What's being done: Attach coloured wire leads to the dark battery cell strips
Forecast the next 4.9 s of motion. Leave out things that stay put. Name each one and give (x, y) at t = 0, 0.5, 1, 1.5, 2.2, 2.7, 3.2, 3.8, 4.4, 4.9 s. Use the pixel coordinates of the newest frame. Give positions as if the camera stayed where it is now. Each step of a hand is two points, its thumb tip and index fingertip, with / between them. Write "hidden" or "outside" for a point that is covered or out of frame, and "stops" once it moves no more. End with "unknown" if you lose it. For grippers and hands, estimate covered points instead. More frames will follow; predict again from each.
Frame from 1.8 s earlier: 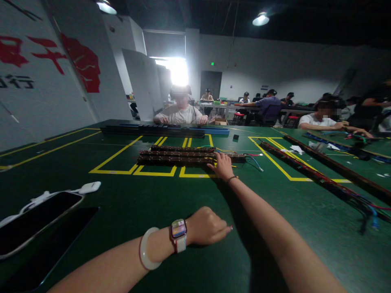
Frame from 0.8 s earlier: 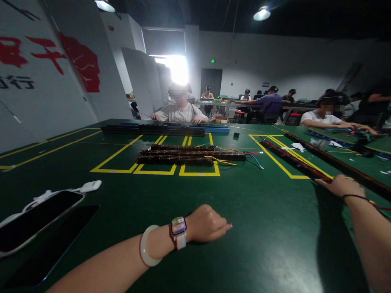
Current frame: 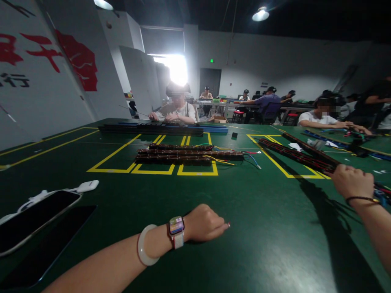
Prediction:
dark battery strip with red and blue leads: (309, 161) (278, 148) (172, 166) (150, 177) (152, 180) (156, 179) (154, 181) (152, 181) stops
left hand: (226, 228)/(215, 231) (227, 231)/(216, 231) (228, 246)/(214, 240) (229, 250)/(215, 243) (221, 208)/(213, 218) (216, 195)/(220, 204) (218, 198)/(222, 202) (217, 199)/(219, 203) (214, 195)/(212, 205) (213, 195)/(217, 206)
right hand: (331, 173)/(339, 174) (302, 160)/(311, 154) (206, 172)/(212, 166) (185, 186)/(190, 180) (235, 179)/(233, 180) (235, 194)/(226, 183) (226, 209)/(221, 196) (219, 199)/(216, 192) (220, 184)/(215, 182) (219, 202)/(211, 194)

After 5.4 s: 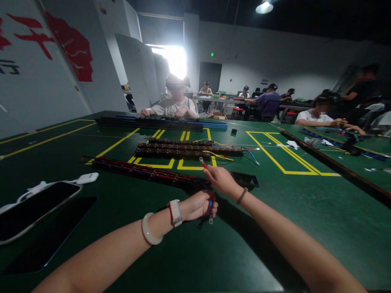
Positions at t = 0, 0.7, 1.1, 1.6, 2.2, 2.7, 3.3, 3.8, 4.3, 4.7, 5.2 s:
left hand: (215, 196)/(216, 198) (214, 194)/(216, 198) (214, 192)/(214, 197) (213, 192)/(204, 202) (213, 191)/(207, 205) (215, 193)/(211, 206) (217, 191)/(219, 198) stops
right hand: (204, 171)/(207, 177) (214, 171)/(209, 171) (218, 185)/(214, 181) (218, 185)/(214, 181) (215, 186)/(211, 171) (226, 175)/(224, 168) (226, 201)/(223, 187) (224, 205)/(224, 196) (224, 195)/(218, 189) (231, 183)/(227, 185) (223, 182)/(217, 178)

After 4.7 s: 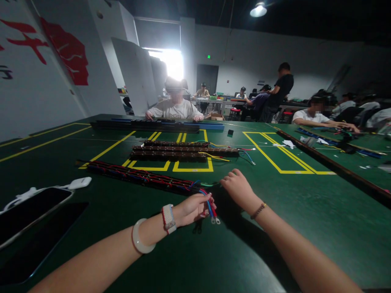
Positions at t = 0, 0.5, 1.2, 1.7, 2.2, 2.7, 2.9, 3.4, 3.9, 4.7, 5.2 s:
left hand: (212, 194)/(212, 201) (211, 195)/(212, 201) (212, 200)/(216, 199) (213, 199)/(215, 198) (212, 195)/(213, 200) (208, 196)/(198, 207) (210, 194)/(205, 207) (211, 195)/(209, 203) (209, 193)/(214, 200) stops
right hand: (226, 184)/(223, 187) (219, 183)/(213, 180) (215, 192)/(211, 192) (186, 176)/(189, 177) (217, 185)/(212, 180) (217, 188)/(210, 185) (217, 186)/(210, 181) (213, 184)/(212, 180) (220, 195)/(218, 182) (217, 203)/(220, 196) (226, 188)/(219, 188)

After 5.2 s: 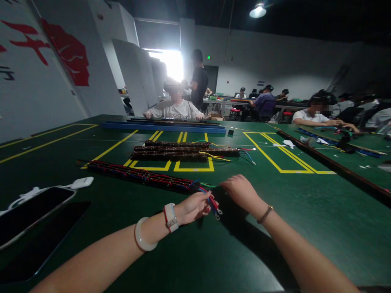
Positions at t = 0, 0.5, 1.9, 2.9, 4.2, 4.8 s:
left hand: (212, 192)/(214, 199) (211, 192)/(211, 199) (210, 192)/(213, 194) (209, 195)/(200, 206) (209, 192)/(211, 197) (213, 195)/(213, 199)
right hand: (227, 188)/(220, 187) (220, 182)/(214, 180) (185, 185)/(190, 182) (219, 187)/(212, 184) (219, 198)/(216, 186) (216, 202)/(213, 196)

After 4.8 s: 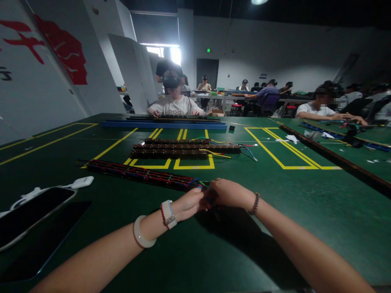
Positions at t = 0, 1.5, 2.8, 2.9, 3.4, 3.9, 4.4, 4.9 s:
left hand: (213, 193)/(213, 197) (209, 187)/(209, 196) (207, 188)/(211, 192) (208, 188)/(211, 191) (206, 191)/(197, 203) (209, 196)/(207, 201) (211, 199)/(209, 204) (215, 218)/(210, 221)
right hand: (216, 200)/(213, 194) (218, 178)/(212, 175) (185, 176)/(189, 174) (196, 175)/(197, 170) (214, 184)/(211, 177) (214, 186)/(203, 182) (206, 185)/(204, 172) (202, 184)/(200, 170)

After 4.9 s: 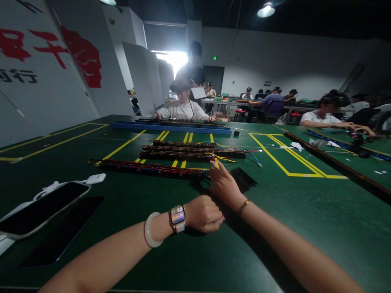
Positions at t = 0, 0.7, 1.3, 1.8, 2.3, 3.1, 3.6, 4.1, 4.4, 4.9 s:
dark battery strip with red and blue leads: (157, 171) (185, 167) (183, 165) (188, 166) (192, 166) (270, 191) (289, 196) (284, 185) (292, 180) (299, 181)
bunch of dark battery strips with yellow leads: (184, 151) (184, 151) (187, 151) (188, 152) (193, 154) (273, 174) (297, 181) (291, 173) (297, 167) (303, 170)
left hand: (221, 220)/(215, 223) (203, 180)/(202, 165) (187, 169)/(183, 150) (188, 168)/(184, 152) (195, 172)/(191, 156) (265, 194)/(262, 172) (235, 189)/(235, 174) (190, 182)/(194, 173) (188, 183)/(193, 176) (189, 184)/(192, 177)
right hand: (208, 186)/(206, 172) (238, 168)/(235, 163) (199, 147)/(201, 144) (188, 147)/(191, 147) (193, 152)/(198, 152) (265, 170)/(271, 170) (249, 185)/(241, 174) (255, 172)/(248, 164) (266, 166)/(262, 159) (282, 174)/(295, 175)

